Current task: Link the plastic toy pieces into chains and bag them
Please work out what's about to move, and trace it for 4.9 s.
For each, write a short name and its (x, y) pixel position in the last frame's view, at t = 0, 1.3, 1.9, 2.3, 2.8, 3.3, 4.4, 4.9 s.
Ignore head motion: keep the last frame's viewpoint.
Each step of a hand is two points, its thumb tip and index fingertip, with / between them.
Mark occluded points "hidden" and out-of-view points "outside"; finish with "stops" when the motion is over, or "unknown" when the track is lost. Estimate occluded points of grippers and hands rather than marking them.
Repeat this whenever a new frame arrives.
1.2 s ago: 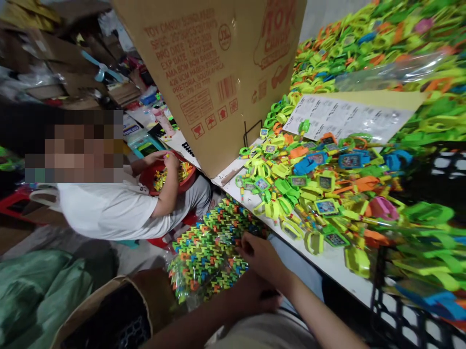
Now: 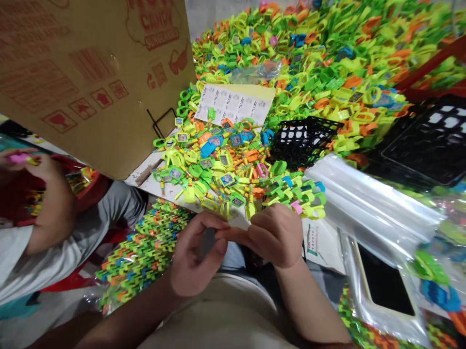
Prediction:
left hand: (224, 237)/(226, 230) (373, 233)/(361, 216) (372, 229)/(335, 222) (326, 232)/(336, 241) (288, 233)/(305, 240) (281, 250)/(301, 257) (269, 239)/(291, 241) (273, 241)/(283, 242)
right hand: (233, 221)/(254, 238) (375, 211)/(389, 186) unknown

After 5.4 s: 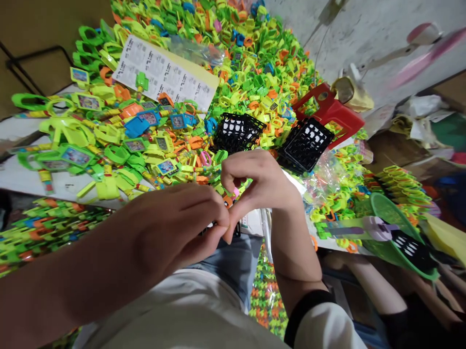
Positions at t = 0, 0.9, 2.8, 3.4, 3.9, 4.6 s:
left hand: (217, 231)/(225, 239) (207, 225)/(211, 218) (192, 245)/(196, 248) (157, 265)/(161, 273) (65, 310)/(76, 316) (46, 314)/(49, 313)
right hand: (226, 245)/(238, 195) (206, 209)/(230, 220) (188, 240)/(208, 233) (153, 278)/(168, 253) (71, 307)/(92, 282) (52, 307)/(60, 299)

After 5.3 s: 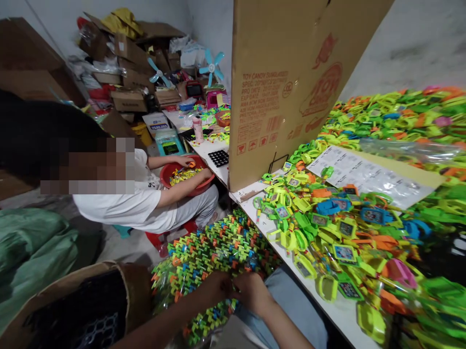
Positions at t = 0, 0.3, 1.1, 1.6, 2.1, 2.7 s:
left hand: (235, 294)/(230, 294) (238, 285)/(235, 288) (239, 286)/(238, 283) (257, 278)/(250, 264) (255, 281)/(247, 249) (236, 245)/(236, 233)
right hand: (233, 294)/(235, 290) (236, 288)/(235, 287) (233, 275)/(241, 276) (243, 270)/(266, 261) (239, 258)/(257, 250) (246, 246)/(259, 252)

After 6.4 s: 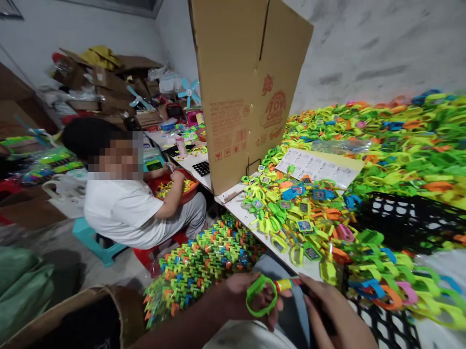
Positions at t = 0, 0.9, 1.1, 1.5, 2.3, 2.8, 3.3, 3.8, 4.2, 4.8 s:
green toy watch with candy tube: (262, 296) outside (448, 334) (449, 332) (408, 302) (406, 288) stops
left hand: (259, 269)/(282, 294) (350, 285)/(358, 282) (382, 289)/(392, 279) (396, 294)/(400, 281) (417, 310)/(406, 279) (419, 296)/(414, 273) (306, 255)/(310, 249) (321, 263)/(324, 256) (401, 347)/outside (414, 345)/outside

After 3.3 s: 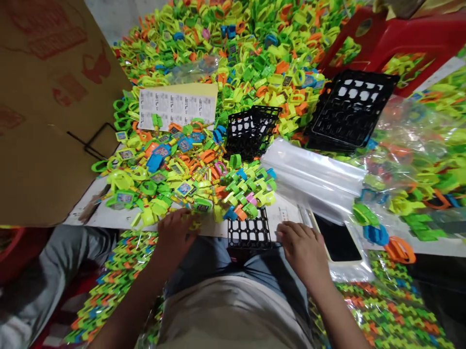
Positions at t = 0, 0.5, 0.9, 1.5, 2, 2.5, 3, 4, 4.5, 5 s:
small adhesive bandage in white wrapper: hidden hidden hidden (269, 256) (255, 255) (254, 255) (262, 262) (299, 228) (302, 239) (298, 243)
left hand: (196, 226)/(198, 216) (205, 228)/(207, 217) (254, 263)/(264, 257) (260, 251)/(259, 256) (257, 250)/(250, 257) (256, 249)/(250, 258) (252, 248)/(248, 255) (300, 239)/(296, 241) (299, 246)/(294, 250) (293, 248)/(289, 252)
right hand: (283, 232)/(278, 227) (291, 228)/(296, 231) (297, 243)/(292, 240) (272, 255)/(267, 247) (265, 260)/(262, 267) (267, 263)/(263, 268) (272, 259)/(277, 269) (309, 222)/(309, 225) (319, 228)/(313, 228) (314, 231)/(309, 234)

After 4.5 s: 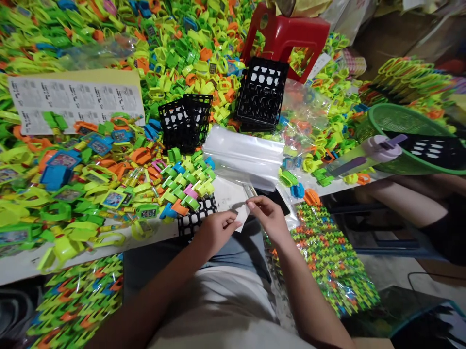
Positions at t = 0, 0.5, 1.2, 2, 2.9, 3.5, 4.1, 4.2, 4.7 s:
small adhesive bandage in white wrapper: (241, 215) (240, 220) (236, 214) (231, 214) (229, 228) (222, 226) (222, 229) (222, 231) (222, 236)
left hand: (240, 223)/(238, 227) (237, 226)/(235, 230) (233, 220)/(234, 210) (232, 216)/(233, 215) (229, 221)/(231, 230) (220, 216)/(222, 227) (221, 219)/(224, 226) (222, 222)/(224, 228) (221, 227)/(222, 238)
right hand: (249, 201)/(248, 203) (248, 206)/(247, 209) (280, 182)/(280, 188) (240, 211)/(236, 209) (234, 226)/(232, 226) (246, 194)/(243, 194) (233, 220)/(241, 225) (232, 223)/(241, 228) (232, 230)/(238, 239)

